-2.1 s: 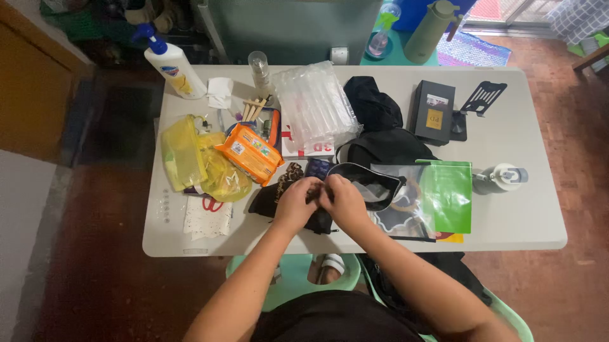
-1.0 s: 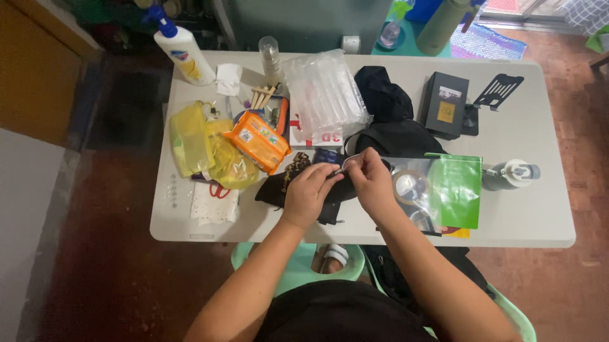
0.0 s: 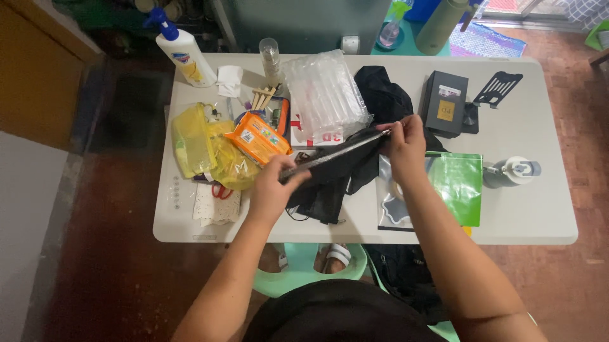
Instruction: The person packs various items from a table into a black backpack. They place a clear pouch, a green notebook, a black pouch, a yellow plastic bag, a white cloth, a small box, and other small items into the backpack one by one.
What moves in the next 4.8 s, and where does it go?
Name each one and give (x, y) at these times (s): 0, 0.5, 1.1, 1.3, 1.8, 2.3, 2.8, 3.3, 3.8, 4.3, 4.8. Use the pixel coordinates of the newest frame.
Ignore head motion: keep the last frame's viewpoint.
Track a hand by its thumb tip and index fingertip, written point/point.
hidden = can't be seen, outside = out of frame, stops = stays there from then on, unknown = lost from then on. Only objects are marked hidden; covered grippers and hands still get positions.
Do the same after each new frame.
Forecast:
black zippered fabric pouch: (335, 163) (324, 167) (315, 190) (326, 191) (353, 184) (417, 152) (426, 190) stops
clear pouch with black trim: (404, 198) (404, 198) (404, 198) (404, 198) (411, 192) (483, 161) (460, 125) (353, 168) (345, 175) (340, 170) (330, 178)
red-handled scissors: (222, 189) (222, 189) (222, 189) (222, 189) (222, 189) (222, 189) (222, 189) (222, 189) (218, 192) (227, 198) (230, 212)
left hand: (308, 174)/(291, 165) (302, 181)/(295, 173) (300, 204)/(295, 194) (308, 205)/(307, 193) (336, 195)/(337, 177) (401, 175)/(404, 154) (412, 195)/(415, 186) (251, 190)/(245, 185) (235, 208)/(225, 190) (236, 206)/(221, 204) (227, 219)/(227, 225)
right hand: (395, 122)/(396, 124) (343, 143)/(344, 134) (323, 197)/(330, 181) (334, 201)/(342, 183) (415, 199)/(451, 189) (495, 169)/(501, 169) (462, 159)/(469, 154) (368, 189)/(370, 183) (347, 204)/(348, 181) (336, 195)/(333, 188) (332, 217)/(326, 213)

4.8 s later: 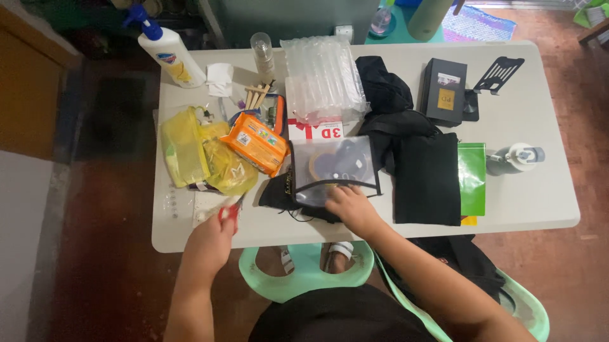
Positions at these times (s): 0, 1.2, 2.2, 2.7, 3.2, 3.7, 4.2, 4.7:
clear pouch with black trim: (334, 171) (350, 174) (346, 169) (337, 173) (326, 177) (327, 187) (317, 176) (322, 170)
red-handled scissors: (231, 211) (359, 208) (355, 178) (354, 173) (340, 167) (312, 164) (317, 149) (329, 147)
left hand: (230, 219)/(230, 225) (342, 200)/(355, 170) (338, 176)/(330, 157) (339, 186)/(334, 166) (323, 185)/(318, 171) (304, 177)/(271, 152) (316, 185)/(310, 162) (330, 180)/(315, 145)
right hand: (337, 211)/(330, 206) (356, 191)/(361, 194) (358, 166)/(363, 164) (359, 164)/(363, 164) (349, 175)/(360, 167) (362, 174)/(353, 146) (351, 162)/(352, 154) (354, 161)/(355, 153)

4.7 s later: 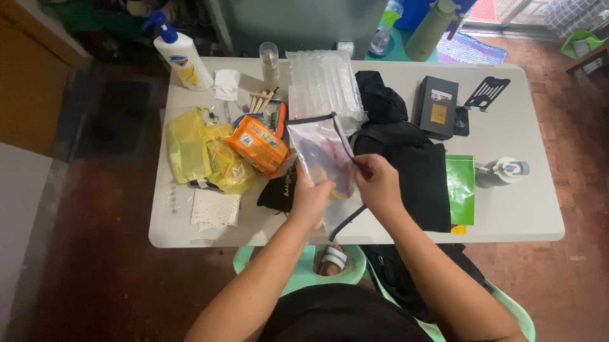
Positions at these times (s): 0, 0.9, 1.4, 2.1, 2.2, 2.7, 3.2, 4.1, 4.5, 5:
clear pouch with black trim: (325, 171) (323, 182) (324, 187) (353, 195) (353, 191) (371, 195) (381, 202) (363, 171) stops
red-handled scissors: (331, 152) (329, 161) (334, 162) (368, 172) (369, 169) (391, 173) (402, 180) hidden hidden hidden
green notebook: (461, 190) (461, 190) (461, 190) (461, 190) (461, 190) (461, 190) (450, 185) (476, 167) (465, 166) (431, 223)
yellow floral spiral notebook: (459, 229) (459, 229) (459, 229) (459, 229) (459, 229) (459, 229) (442, 224) (431, 191) (398, 179) (429, 183)
left hand: (331, 183)/(318, 150) (323, 191)/(316, 163) (323, 195)/(322, 171) (361, 195)/(353, 178) (362, 191)/(355, 175) (385, 184)/(378, 178) (397, 194)/(386, 180) (411, 176)/(401, 150) (388, 164)/(395, 155) (416, 185)/(425, 198)
right hand: (355, 167)/(356, 159) (350, 173)/(349, 169) (353, 183)/(350, 169) (382, 187)/(385, 177) (382, 184)/(385, 176) (429, 195)/(427, 176) (440, 209)/(466, 204) (482, 199)/(500, 182) (487, 198)/(500, 182) (449, 191)/(461, 166)

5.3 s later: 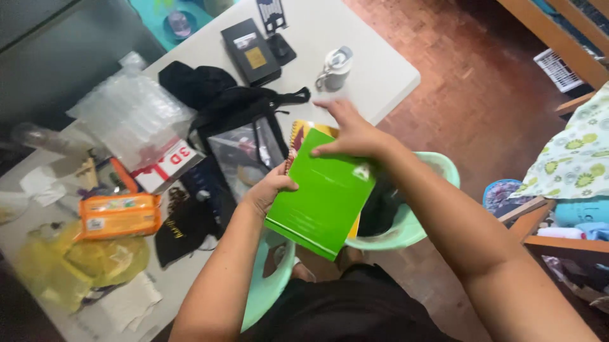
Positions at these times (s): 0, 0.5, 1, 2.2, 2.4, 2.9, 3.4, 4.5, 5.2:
green notebook: (322, 193) (408, 194) (418, 155) (438, 195) (422, 191) (413, 197) (419, 192) (376, 194) hidden
yellow floral spiral notebook: (301, 141) (394, 148) (418, 162) (438, 208) (424, 202) (415, 207) (420, 200) (382, 198) hidden
black backpack: (379, 207) (379, 207) (366, 182) (385, 185) (377, 184) (357, 192) (374, 182) (392, 192) (400, 196)
left hand: (295, 183)/(311, 157) (376, 173)/(382, 172) (398, 214)/(383, 189) (345, 159)/(334, 155) (367, 192)/(368, 190) (372, 215)/(365, 211) (362, 192)/(365, 184) (357, 196)/(359, 178) (379, 226)/(386, 217)
right hand: (318, 153)/(315, 102) (421, 168)/(404, 150) (434, 154)/(430, 150) (453, 184)/(441, 180) (436, 180)/(427, 178) (427, 189)/(420, 190) (436, 182)/(427, 182) (423, 213)/(434, 206) (420, 212)/(416, 210)

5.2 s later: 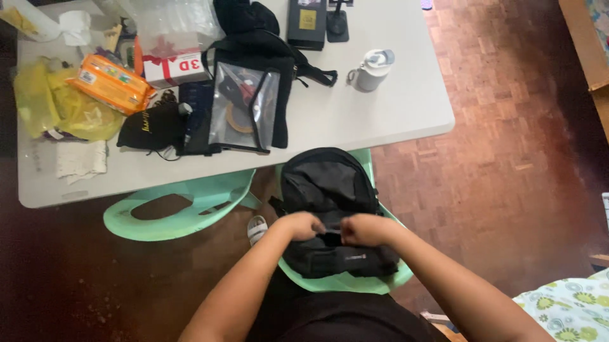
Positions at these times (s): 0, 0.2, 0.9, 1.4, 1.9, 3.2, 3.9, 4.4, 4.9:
clear pouch with black trim: (244, 107) (244, 107) (239, 101) (287, 88) (256, 95) (329, 191) (342, 200) hidden hidden
red-handled scissors: (245, 91) (245, 91) (241, 81) (297, 75) (264, 78) hidden hidden hidden hidden
black backpack: (333, 214) (325, 213) (275, 187) (275, 187) (275, 187) (325, 195) (319, 196) (320, 191) (323, 205)
left hand: (310, 234)/(322, 230) (284, 173)/(284, 166) (233, 125)/(235, 122) (227, 140)/(240, 106) (237, 135)/(249, 126) (304, 193)/(315, 187) (306, 205)/(319, 195) (303, 217)/(326, 210) (280, 187)/(262, 173)
right hand: (345, 241)/(346, 239) (319, 215)/(321, 207) (275, 121)/(276, 127) (309, 123)/(318, 112) (284, 125)/(292, 113) (360, 201)/(349, 191) (325, 231)/(312, 221) (306, 238)/(305, 231) (320, 241)/(325, 241)

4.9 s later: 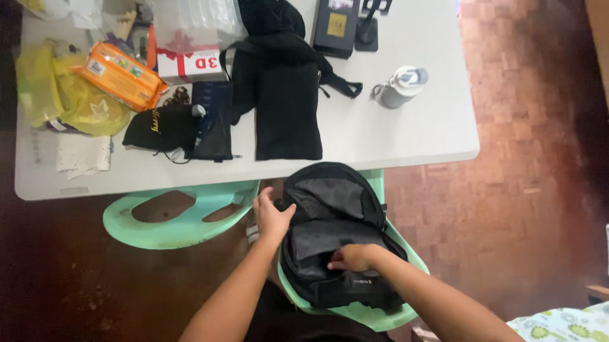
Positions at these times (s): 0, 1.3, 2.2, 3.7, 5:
black backpack: (341, 236) (282, 204) stops
black mesh pen case: (211, 121) (211, 121) (209, 113) (197, 101) (197, 101)
black drawstring bag with gold lettering: (161, 128) (161, 128) (161, 128) (174, 125) hidden
orange pack of wipes: (122, 77) (122, 77) (122, 77) (122, 77) (132, 102)
left hand: (293, 206)/(276, 190) (193, 161)/(209, 149) (195, 143)/(191, 134) (165, 116)/(159, 94) (107, 81)/(120, 80)
right hand: (329, 267)/(333, 265) (247, 146)/(253, 119) (223, 127)/(230, 119) (191, 125)/(199, 124) (133, 116)/(151, 95)

